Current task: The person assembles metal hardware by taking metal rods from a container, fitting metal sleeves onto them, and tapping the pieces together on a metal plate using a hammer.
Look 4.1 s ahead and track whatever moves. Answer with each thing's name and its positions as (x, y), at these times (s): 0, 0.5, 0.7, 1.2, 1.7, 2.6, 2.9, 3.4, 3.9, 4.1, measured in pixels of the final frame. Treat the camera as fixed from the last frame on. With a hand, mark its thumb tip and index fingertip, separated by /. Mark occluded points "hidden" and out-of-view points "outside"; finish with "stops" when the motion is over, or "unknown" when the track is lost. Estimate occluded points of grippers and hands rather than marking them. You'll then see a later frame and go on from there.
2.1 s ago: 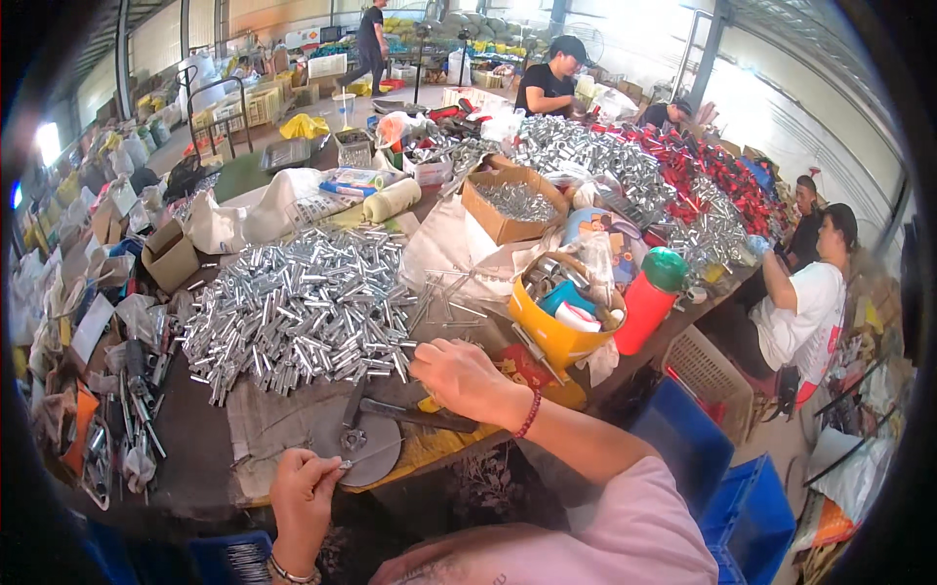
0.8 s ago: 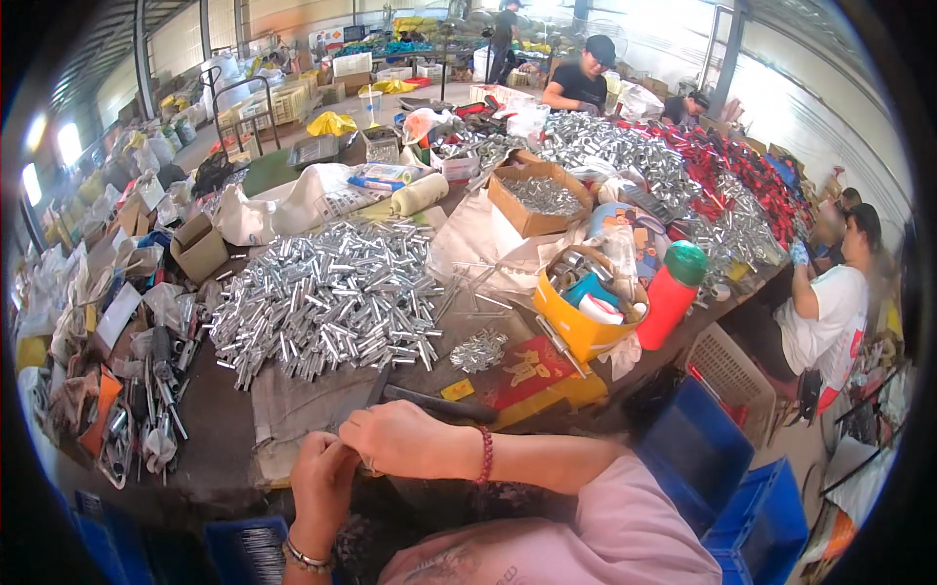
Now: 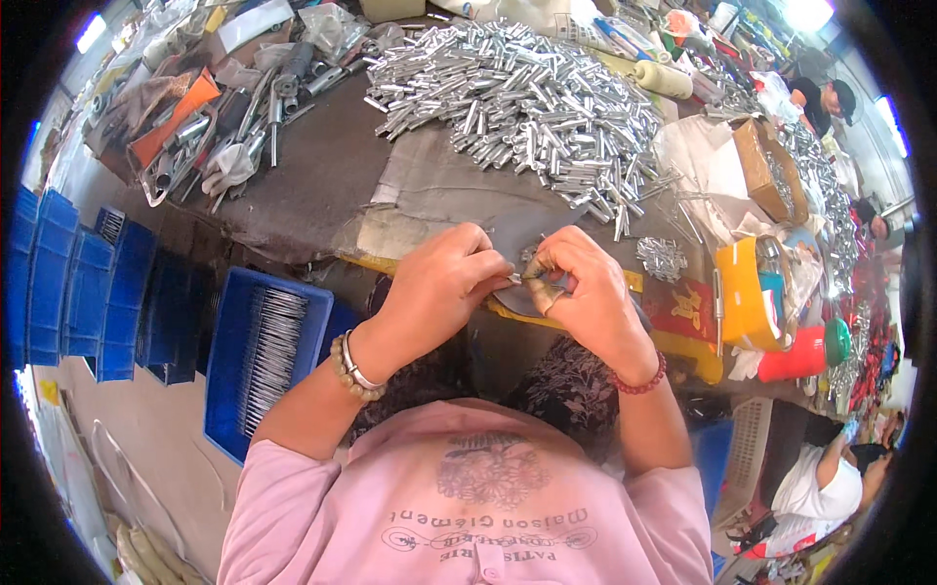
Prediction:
hammer with dark handle: (583, 267) (583, 267) (583, 267) (583, 267) (583, 267) (583, 267) (567, 246) (591, 273) (559, 291) (562, 288)
thin metal rod: hidden hidden hidden hidden hidden hidden (528, 287) (550, 287) hidden hidden
silver metal sleeve: (512, 278) hidden hidden hidden (513, 280) (496, 274) (491, 275) (511, 275) stops
left hand: (496, 283)/(502, 271) (496, 295)/(494, 284) (497, 285)/(496, 273) (493, 290)/(493, 279) (495, 285)/(500, 272) (485, 285)/(485, 273) (477, 283)/(482, 271) (494, 277)/(501, 265) stops
right hand: (537, 286)/(540, 269) (529, 292)/(536, 279) (530, 285)/(533, 267) (529, 287)/(534, 271) (542, 281)/(545, 266) (528, 305)/(523, 290) (584, 288)/(582, 253) (598, 315)/(595, 282) (584, 332)/(570, 308) (590, 326)/(583, 296)

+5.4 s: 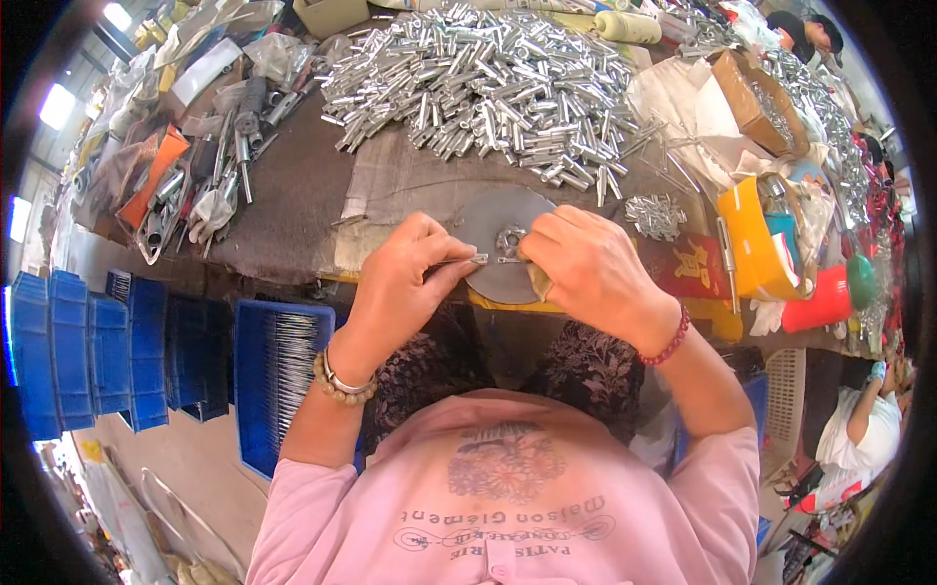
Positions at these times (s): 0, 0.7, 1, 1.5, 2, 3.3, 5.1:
hammer with dark handle: hidden (621, 250) hidden hidden hidden hidden (573, 236)
thin metal rod: (509, 260) (500, 266) (526, 267) (527, 268) (528, 268) hidden (530, 261)
right hand: (545, 271)/(535, 257) (530, 270)/(520, 261) (563, 206)/(558, 194) (554, 195)/(536, 191) (552, 208)/(548, 195) (508, 257)/(508, 249) (592, 271)/(576, 221)

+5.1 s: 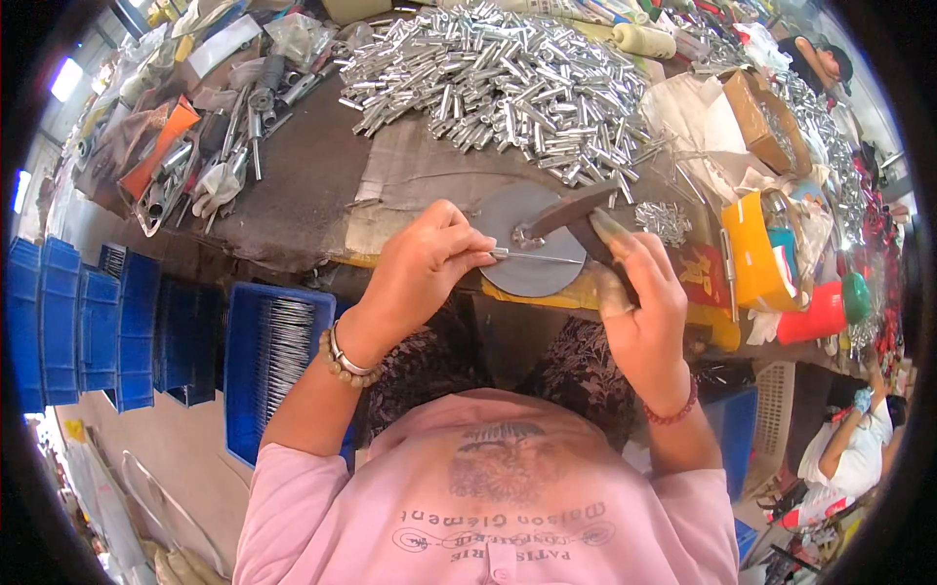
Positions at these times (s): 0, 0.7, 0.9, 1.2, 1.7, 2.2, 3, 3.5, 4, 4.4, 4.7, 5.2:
hammer with dark handle: (587, 234) (589, 242) (589, 242) (589, 242) (589, 242) (589, 242) (589, 242) (575, 233) (574, 252) (579, 261) stops
thin metal rod: (542, 257) (513, 305) (507, 322) (487, 325) (294, 347) hidden hidden hidden hidden hidden hidden hidden
silver metal sleeve: (498, 253) (491, 262) (495, 272) (475, 272) (278, 349) hidden hidden hidden hidden hidden hidden hidden
handful of silver metal sleeves: hidden hidden hidden hidden hidden hidden hidden (560, 175) (461, 155) (604, 186) (600, 188) (576, 186)
left hand: (482, 262)/(487, 244) (472, 276)/(476, 244) (482, 295)/(465, 242) (478, 303)/(447, 249) (299, 344)/(285, 336) (291, 315)/(278, 314) (506, 183)/(548, 151) (530, 165)/(558, 159) (449, 161)/(469, 142) (602, 197)/(625, 165) (591, 194)/(594, 171) (557, 183)/(557, 171)
right hand: (604, 269)/(594, 218) (524, 345)/(521, 328) (513, 354)/(503, 343) (498, 360)/(487, 341) (578, 267)/(576, 244) (600, 273)/(597, 250) (537, 296)/(533, 278) (600, 277)/(608, 242) (607, 300)/(607, 275) (601, 302)/(606, 280) (607, 298)/(612, 280) (611, 299)/(612, 280)

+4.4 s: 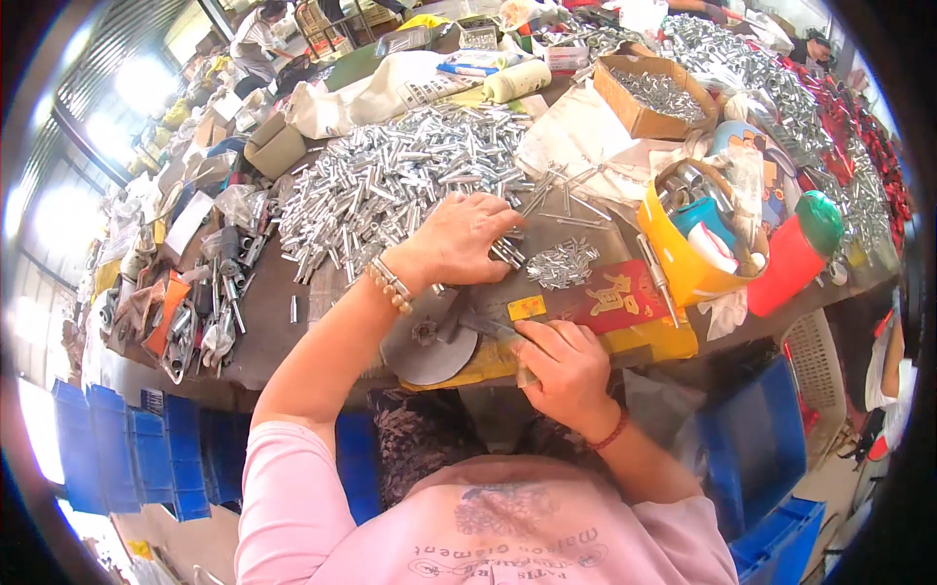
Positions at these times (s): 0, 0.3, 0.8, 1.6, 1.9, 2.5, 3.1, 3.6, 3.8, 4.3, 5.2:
handful of silver metal sleeves: (507, 252) (506, 254) (482, 262) (445, 269) (487, 249) (383, 304) (351, 306) stops
left hand: (506, 263)/(519, 223) (496, 264)/(495, 241) (462, 267)/(460, 256) (425, 278)/(428, 248) (480, 259)/(488, 234) (378, 285)/(378, 280) (391, 329)/(390, 316) (461, 279)/(455, 271) (426, 276)/(421, 271) (364, 329)/(347, 308) (392, 343)/(334, 283)
right hand: (524, 362)/(514, 343) (529, 357)/(522, 341) (530, 356)/(521, 341) (532, 358)/(524, 341) (535, 358)/(524, 342) (533, 360)/(524, 341) (536, 358)/(528, 344) (536, 363)/(524, 342) (534, 361)/(524, 341) (534, 271)/(518, 251) (460, 250)/(453, 234)

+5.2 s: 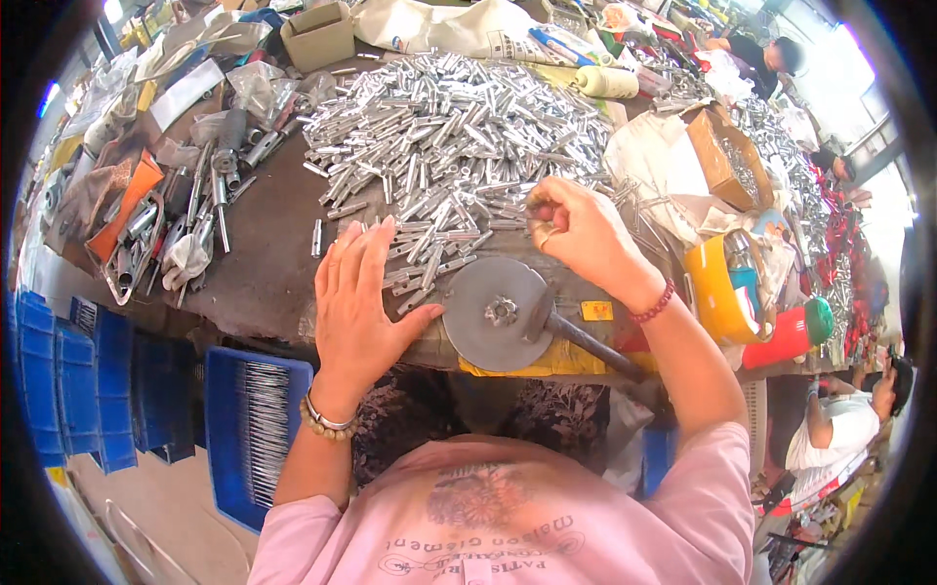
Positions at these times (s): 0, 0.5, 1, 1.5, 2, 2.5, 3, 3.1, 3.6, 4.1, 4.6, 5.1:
thin metal rod: hidden hidden hidden hidden hidden hidden hidden hidden hidden hidden (646, 228) (501, 340)
left hand: (432, 310)/(387, 222) (437, 307)/(388, 219) (437, 304)/(392, 222) (437, 303)/(387, 221) (437, 302)/(386, 218) (436, 300)/(378, 219) (442, 306)/(384, 215) (431, 306)/(385, 215) (408, 290)/(401, 238) (397, 279)/(370, 226) (388, 297)/(393, 268) (409, 318)/(406, 298)
right hand: (541, 230)/(537, 211) (562, 245)/(567, 228) (545, 241)/(542, 228) (563, 259)/(566, 247) (578, 223)/(585, 192) (587, 221)/(601, 181) (547, 231)/(536, 198) (492, 245)/(474, 212) (537, 258)/(519, 241) (650, 238)/(639, 222) (655, 261)/(651, 237) (526, 343)/(517, 341)

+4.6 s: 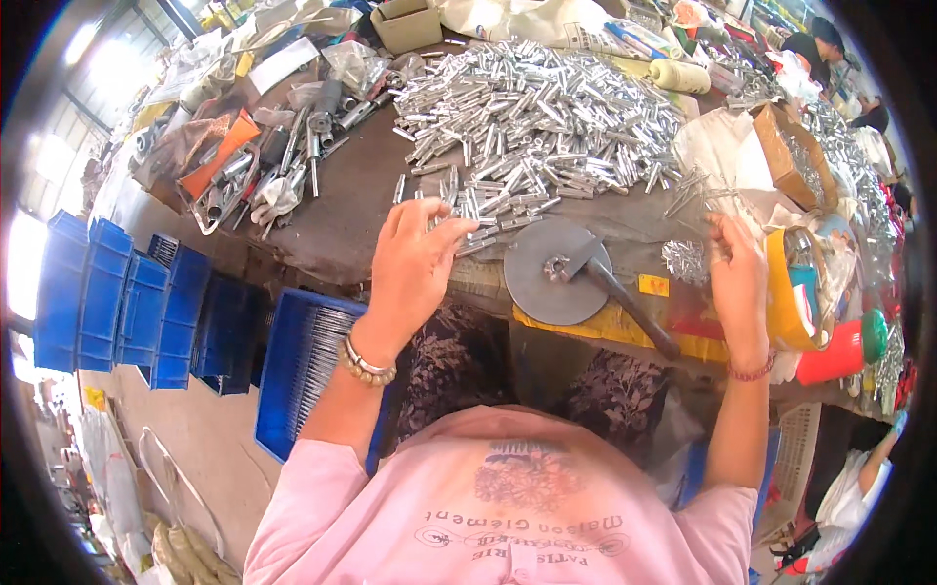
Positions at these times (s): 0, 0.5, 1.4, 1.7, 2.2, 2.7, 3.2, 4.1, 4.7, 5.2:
hammer with dark handle: (618, 294) (618, 294) (618, 294) (618, 294) (618, 294) (618, 294) (618, 294) (612, 295) (608, 295) (598, 263)
thin metal rod: (709, 214) (557, 297) (559, 297) (560, 296) (550, 297) (576, 299) stops
silver metal sleeve: (476, 246) (481, 254) (526, 287) (534, 289) stops
left hand: (457, 247)/(464, 219) (474, 268)/(473, 248) (521, 299)/(522, 279) (522, 295)/(527, 279) (523, 299)/(527, 284) (524, 300)/(530, 282) (527, 300)/(529, 282) (528, 299)/(529, 285) (523, 297)/(528, 282) (520, 298)/(525, 284)
right hand: (716, 248)/(712, 223) (580, 305)/(571, 300) (588, 309)/(586, 303) (590, 308)/(586, 301) (576, 312)/(578, 308) (682, 279)/(678, 263) (650, 279)/(654, 268) (559, 299)/(562, 294) (628, 327)/(623, 287) (616, 308)/(608, 277)

